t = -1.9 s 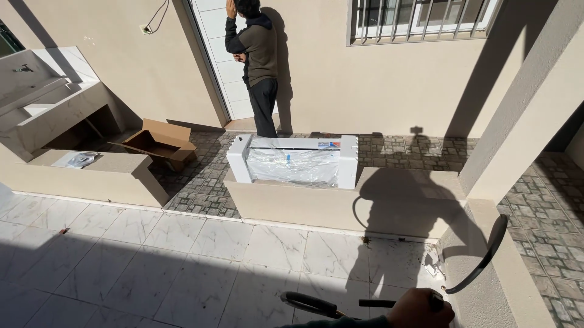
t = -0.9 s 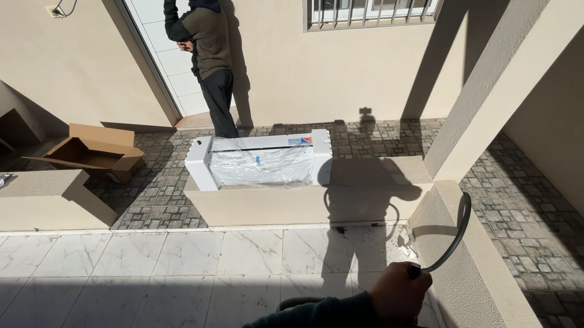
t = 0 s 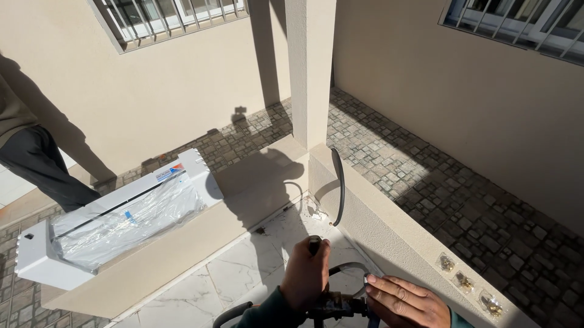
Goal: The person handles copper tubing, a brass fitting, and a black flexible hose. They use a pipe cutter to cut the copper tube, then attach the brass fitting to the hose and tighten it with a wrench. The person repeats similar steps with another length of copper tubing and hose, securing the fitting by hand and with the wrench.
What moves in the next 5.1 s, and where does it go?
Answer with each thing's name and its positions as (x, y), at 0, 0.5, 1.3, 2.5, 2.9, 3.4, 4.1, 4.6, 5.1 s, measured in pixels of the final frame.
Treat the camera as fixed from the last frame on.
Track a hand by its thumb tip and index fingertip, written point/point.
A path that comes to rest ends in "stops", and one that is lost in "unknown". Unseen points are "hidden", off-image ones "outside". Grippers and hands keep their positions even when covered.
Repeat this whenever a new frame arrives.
copper tube with black foam insulation: (235, 313) (335, 277) (325, 253) (352, 264) (457, 322) (345, 266) (296, 239) (396, 324) (332, 287)
flaring tool yoke with T-handle: (342, 307) outside outside outside outside (358, 325) outside outside outside
dark metal flaring clamp bar: (314, 248) (325, 300) outside (324, 286) (320, 281) (309, 283) (376, 326) (335, 284) outside
left hand: (328, 242)/(322, 260) (336, 281)/(328, 297) outside (349, 279)/(336, 301) (344, 275)/(338, 296) (336, 268)/(326, 292) (392, 311)/(376, 320) (359, 274)/(354, 297) outside
right hand: (381, 308)/(372, 294) (386, 304)/outside outside outside outside outside/(398, 300) outside/(407, 307) outside/(408, 327) outside/(418, 326)

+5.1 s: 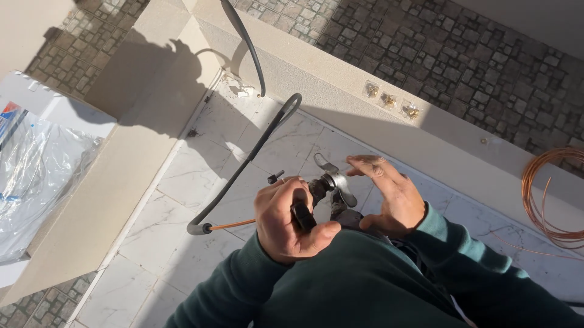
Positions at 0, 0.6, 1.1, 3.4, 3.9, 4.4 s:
copper tube with black foam insulation: (235, 178) (289, 172) (252, 212) hidden (206, 291) outside
flaring tool yoke with T-handle: (322, 187) (351, 252) (350, 242) hidden hidden (288, 254)
dark metal flaring clamp bar: (303, 216) (295, 284) (300, 249) hidden (258, 182) (251, 227)
left hand: (332, 219)/(305, 208) (210, 309)/(308, 277) (219, 270)/(309, 252) unknown
right hand: (352, 212)/(356, 171) (329, 195)/(314, 184) (339, 216)/(332, 217) unknown

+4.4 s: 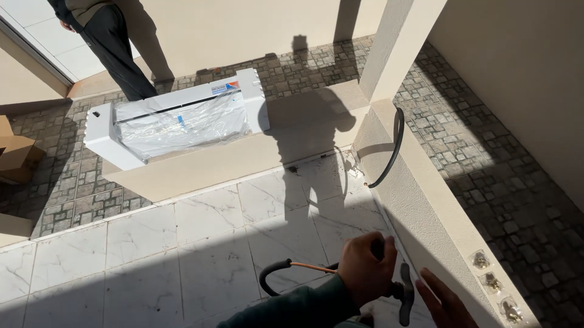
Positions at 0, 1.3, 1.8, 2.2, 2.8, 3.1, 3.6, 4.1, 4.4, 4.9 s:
copper tube with black foam insulation: (265, 278) (340, 315) (380, 299) (411, 287) (411, 298) (401, 260) (391, 277) (410, 256) (397, 280) (412, 261)
flaring tool yoke with T-handle: (392, 291) (370, 290) (379, 292) (384, 309) (387, 303) (393, 300) (381, 306) (396, 295) (382, 306) (395, 299)
dark metal flaring clamp bar: (377, 250) (349, 229) (361, 242) (372, 254) (363, 247) (372, 255) (361, 252) (382, 248) (367, 252) (378, 253)
left hand: (392, 240)/(382, 258) (369, 222)/(361, 242) (368, 215)/(356, 234) (398, 254)/(383, 271) (385, 242)/(377, 264) (398, 251)/(380, 269) (383, 249)/(372, 267) (402, 249)/(387, 263) (388, 251)/(376, 268) (400, 256)/(388, 269)
right hand: outside/(411, 282) (372, 303)/(398, 292) outside/(410, 285) (390, 325)/(382, 320) outside/(432, 322) (401, 327)/(406, 322) outside/(421, 319) (397, 324)/(410, 306) outside/(409, 318) outside/(407, 296)

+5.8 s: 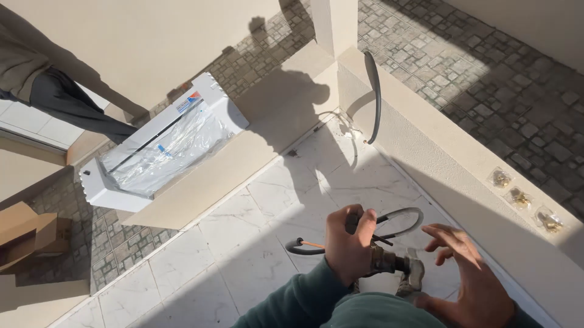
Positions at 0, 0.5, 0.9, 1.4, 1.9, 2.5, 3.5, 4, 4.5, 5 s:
copper tube with black foam insulation: (381, 232) (314, 263) (279, 279) (348, 196) (353, 214) (346, 193) (354, 191) (364, 227) (470, 265) (352, 233)
flaring tool yoke with T-handle: (389, 262) (378, 256) (369, 250) (358, 243) (367, 256) (380, 261) (384, 268) (381, 310) (373, 314) outside
dark metal flaring clamp bar: (352, 223) (359, 221) (363, 220) (312, 220) (318, 231) (334, 243) (338, 250) (338, 281) (335, 243) (379, 283)

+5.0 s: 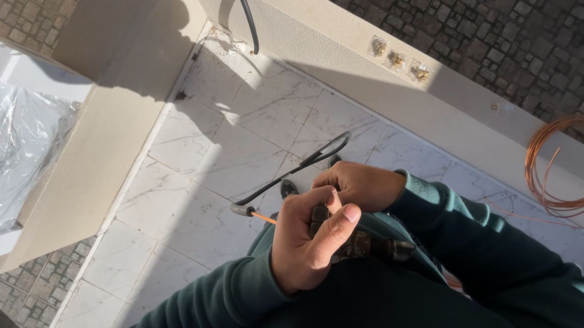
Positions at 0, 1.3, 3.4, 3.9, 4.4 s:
copper tube with black foam insulation: (276, 181) (302, 173) hidden hidden hidden
flaring tool yoke with T-handle: (365, 245) (354, 233) (438, 156) (436, 134) (444, 126)
dark metal flaring clamp bar: (319, 220) (298, 222) hidden hidden hidden
left hand: (351, 210)/(329, 229) (321, 213)/(313, 229) unknown
right hand: (316, 207)/(318, 210) (323, 183)/(298, 210) (446, 147)/(467, 132) (437, 138)/(448, 129) (434, 129)/(447, 126)

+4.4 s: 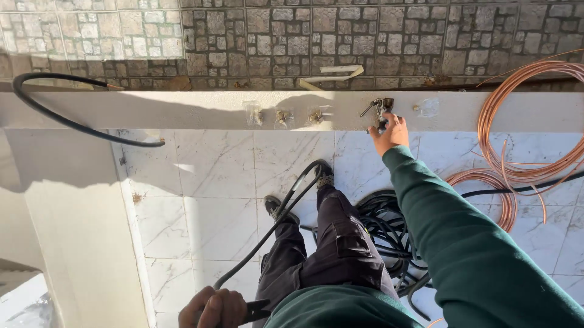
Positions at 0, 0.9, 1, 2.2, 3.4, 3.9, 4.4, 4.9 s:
copper tube with black foam insulation: hidden outside outside outside (261, 297) (255, 284) (247, 269) (239, 253)
flaring tool yoke with T-handle: (381, 113) (418, 93) stops
dark metal flaring clamp bar: hidden outside outside outside (378, 314) (372, 96) (358, 83) (377, 98)
right hand: (370, 127)/(385, 112) outside outside outside (366, 264)/(356, 257) (359, 108)/(376, 100) (351, 102)/(362, 98) (272, 205)/(270, 184)

